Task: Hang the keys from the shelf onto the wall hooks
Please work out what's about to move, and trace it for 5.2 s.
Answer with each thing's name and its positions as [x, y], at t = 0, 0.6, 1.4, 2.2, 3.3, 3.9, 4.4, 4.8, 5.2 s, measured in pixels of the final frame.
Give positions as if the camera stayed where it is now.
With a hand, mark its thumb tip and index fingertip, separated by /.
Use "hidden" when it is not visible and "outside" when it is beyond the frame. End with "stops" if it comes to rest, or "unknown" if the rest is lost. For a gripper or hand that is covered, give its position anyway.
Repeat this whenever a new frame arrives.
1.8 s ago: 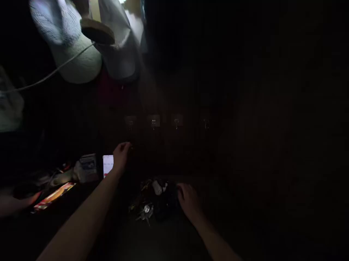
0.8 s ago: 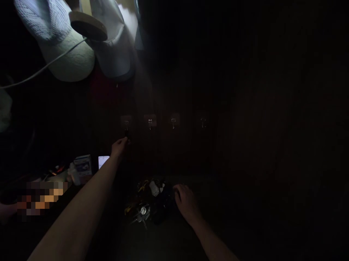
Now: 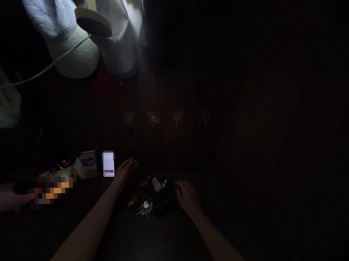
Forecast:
key with yellow cord: [146, 182] [146, 182] hidden [146, 188] [172, 185] [170, 186] [172, 188] [168, 185] [155, 172]
left hand: [132, 161]/[133, 159] [128, 178]/[128, 174] [147, 191]/[148, 184] [146, 188]/[147, 185] [166, 181]/[166, 178] [165, 184]/[173, 181] [166, 186]/[172, 188] [168, 184]/[167, 185] [157, 172]/[156, 165]
right hand: [179, 189]/[174, 187] [178, 190]/[174, 187] [178, 191]/[172, 186] [179, 191]/[172, 187] [178, 184]/[176, 185] [172, 172]/[172, 177] [177, 176]/[175, 180] [174, 179]/[170, 181] [176, 177]/[172, 178]

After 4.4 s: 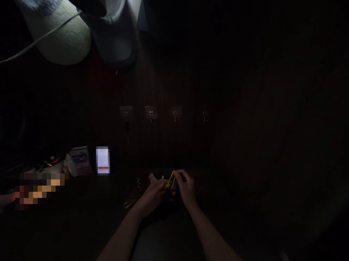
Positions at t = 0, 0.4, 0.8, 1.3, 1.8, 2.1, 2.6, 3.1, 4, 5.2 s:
key with yellow cord: [171, 183] [167, 181] [154, 168] [127, 139] [124, 125] [125, 126] [125, 131] stops
left hand: [165, 182]/[171, 184] [167, 180]/[166, 181] [156, 167]/[154, 161] [130, 138]/[128, 136] [126, 124]/[123, 122] [127, 125]/[123, 124] [122, 131]/[125, 132] [121, 146]/[127, 146] [131, 174]/[133, 173] [134, 187]/[139, 181]
right hand: [176, 171]/[174, 176] [173, 174]/[169, 176] [174, 173]/[170, 174] [170, 175]/[166, 176] [169, 176]/[166, 177] [168, 177]/[165, 178] [168, 177]/[165, 179] [168, 177]/[165, 179] [167, 177]/[164, 179] [152, 191]/[151, 193]

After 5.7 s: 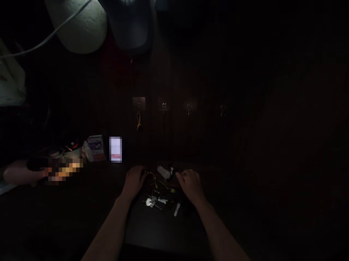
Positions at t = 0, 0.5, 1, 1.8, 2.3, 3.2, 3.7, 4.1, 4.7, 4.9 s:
key with red-orange cord: hidden hidden [156, 175] [168, 173] [169, 175] [144, 147] [137, 131] [138, 120] stops
beaded keychain with ring: [146, 176] [137, 174] stops
left hand: [146, 174]/[147, 172] [158, 174]/[160, 173] [156, 170]/[157, 169] [165, 175]/[170, 171] [166, 175]/[168, 175] [141, 145]/[142, 145] [138, 123]/[138, 126] [139, 112]/[139, 117] [141, 116]/[140, 121] [141, 123]/[140, 125]
right hand: [176, 174]/[177, 181] [173, 174]/[172, 177] [173, 174]/[171, 178] [172, 172]/[169, 172] [174, 171]/[171, 170] [184, 168]/[181, 170] [204, 173]/[202, 174] stops

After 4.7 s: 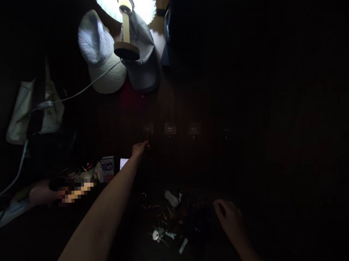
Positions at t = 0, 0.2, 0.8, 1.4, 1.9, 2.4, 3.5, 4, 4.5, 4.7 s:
key with red loop: hidden hidden hidden hidden hidden hidden [181, 217] [184, 213] [181, 202] [178, 189]
beaded keychain with ring: [145, 202] [145, 202] [145, 202] [145, 202] [147, 205] [143, 198] [155, 203] stops
left hand: [149, 140]/[148, 145] [150, 146]/[149, 148] [147, 167]/[146, 165] [136, 198]/[138, 193] [140, 212]/[149, 204] [133, 198]/[137, 189] [150, 210]/[152, 203] [185, 217]/[188, 211] [184, 194]/[185, 199] [180, 184]/[180, 186]
right hand: [215, 203]/[213, 205] [215, 203]/[213, 205] [215, 204]/[212, 207] [213, 206]/[211, 209] [213, 206]/[211, 210] [210, 206]/[208, 210] [196, 218]/[196, 221] [203, 208]/[202, 215] stops

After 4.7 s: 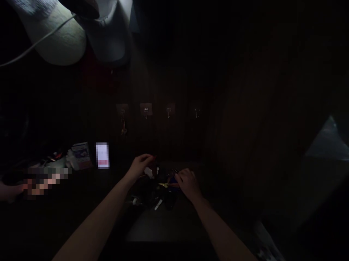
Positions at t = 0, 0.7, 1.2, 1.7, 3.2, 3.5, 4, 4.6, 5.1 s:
key with red loop: [153, 162] [132, 141] [123, 129] [123, 122] [123, 124] stops
key with brown strap: [170, 185] [170, 185] [170, 185] [170, 185] [170, 185] [170, 185] [171, 183] [171, 182] [164, 174]
left hand: [155, 157]/[156, 159] [134, 137]/[134, 140] [126, 129]/[125, 131] [124, 117]/[122, 118] [126, 128]/[121, 125] [137, 150]/[132, 145] [164, 183]/[168, 177] [160, 190]/[163, 189] [151, 177]/[154, 172]

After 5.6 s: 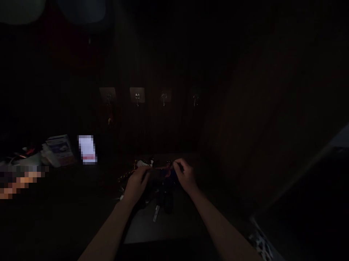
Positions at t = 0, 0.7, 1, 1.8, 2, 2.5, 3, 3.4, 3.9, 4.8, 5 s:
key with brown strap: [161, 169] [158, 169] [163, 166] [162, 173] [164, 167] [151, 162] [124, 151] [106, 118] [109, 115] stops
left hand: [149, 173]/[153, 169] [153, 167]/[155, 170] [150, 166]/[159, 169] [140, 163]/[163, 168] [146, 168]/[159, 165] [154, 167]/[155, 159] [123, 137]/[124, 140] [106, 105]/[107, 108] [108, 103]/[108, 105] [109, 112]/[107, 109] [111, 119]/[108, 117]
right hand: [175, 163]/[173, 166] [168, 170]/[162, 168] [175, 162]/[172, 163] [172, 164]/[171, 165] [175, 162]/[174, 162] [155, 160]/[151, 151] [168, 163]/[166, 152] [175, 165]/[174, 158] [176, 165]/[175, 156] stops

